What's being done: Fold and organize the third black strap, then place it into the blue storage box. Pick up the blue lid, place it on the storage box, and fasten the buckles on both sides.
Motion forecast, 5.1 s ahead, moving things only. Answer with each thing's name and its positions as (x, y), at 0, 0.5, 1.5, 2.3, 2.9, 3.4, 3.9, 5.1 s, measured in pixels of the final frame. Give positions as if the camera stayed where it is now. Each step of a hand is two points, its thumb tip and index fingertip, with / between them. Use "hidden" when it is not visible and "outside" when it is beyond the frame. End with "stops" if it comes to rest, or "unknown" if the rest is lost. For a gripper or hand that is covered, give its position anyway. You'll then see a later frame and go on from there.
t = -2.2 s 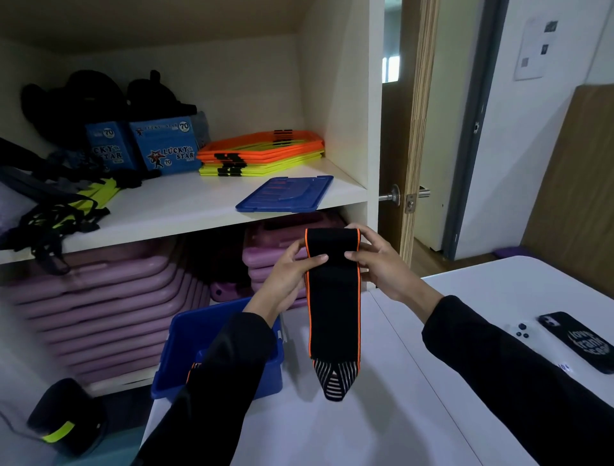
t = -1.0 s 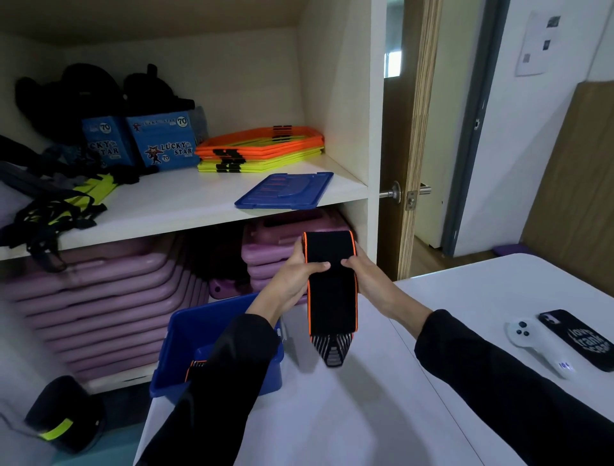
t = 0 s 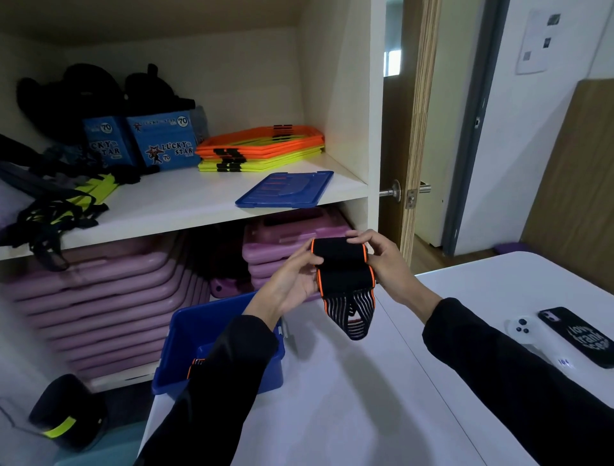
black strap with orange edges: (343, 277) (337, 275) (276, 287) (229, 326) (244, 362) stops
left hand: (327, 261)/(334, 241) (334, 275)/(326, 242) (271, 281)/(275, 276) (187, 316)/(183, 309) (163, 336)/(171, 332) (161, 338)/(170, 330) (160, 337)/(167, 329) (238, 210)/(242, 201)
right hand: (351, 256)/(346, 244) (351, 257)/(342, 237) (298, 287)/(289, 275) (241, 322)/(241, 315) (260, 354)/(258, 346) (256, 361)/(254, 349) (252, 336)/(252, 327) (328, 186)/(325, 200)

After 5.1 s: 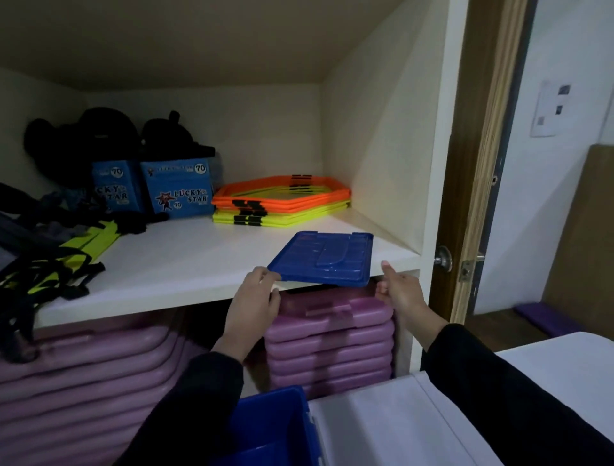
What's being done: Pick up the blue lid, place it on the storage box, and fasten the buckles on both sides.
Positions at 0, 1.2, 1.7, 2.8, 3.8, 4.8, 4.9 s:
blue plastic box lid: (324, 258) (318, 275) (312, 297) (266, 334) (241, 443) (244, 464) (243, 465)
left hand: (272, 287)/(276, 274) (281, 312)/(292, 292) (254, 324)/(267, 308) (154, 377)/(161, 368) outside outside outside
right hand: (383, 261)/(381, 279) (379, 285)/(380, 261) (381, 280)/(378, 261) (354, 313)/(353, 306) (307, 371)/(309, 376) (301, 398)/(316, 413) (303, 399)/(319, 415)

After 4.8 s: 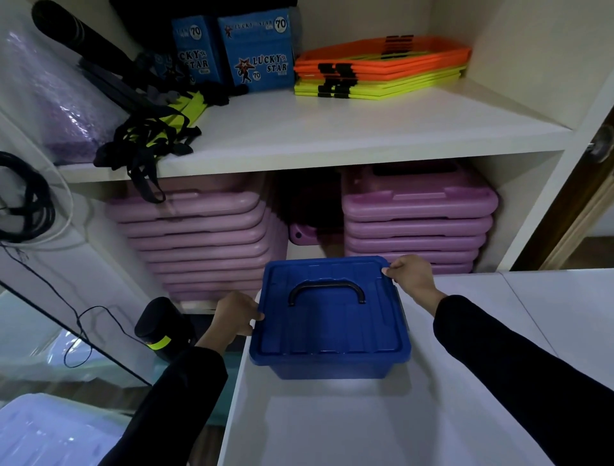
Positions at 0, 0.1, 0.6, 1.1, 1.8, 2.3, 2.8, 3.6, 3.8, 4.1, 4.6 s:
left hand: (260, 313)/(261, 309) (259, 318)/(258, 316) (261, 321)/(259, 320) (262, 322)/(258, 324) (263, 321)/(256, 322) (262, 320)/(255, 323) (263, 320)/(256, 326) (261, 312)/(261, 306) (256, 313)/(256, 307) (258, 312)/(262, 313) (267, 315)/(261, 318)
right hand: (383, 270)/(396, 284) (385, 271)/(401, 284) (387, 269)/(398, 295) (391, 295)/(402, 292) (391, 293)/(379, 293) (385, 296)/(380, 299) stops

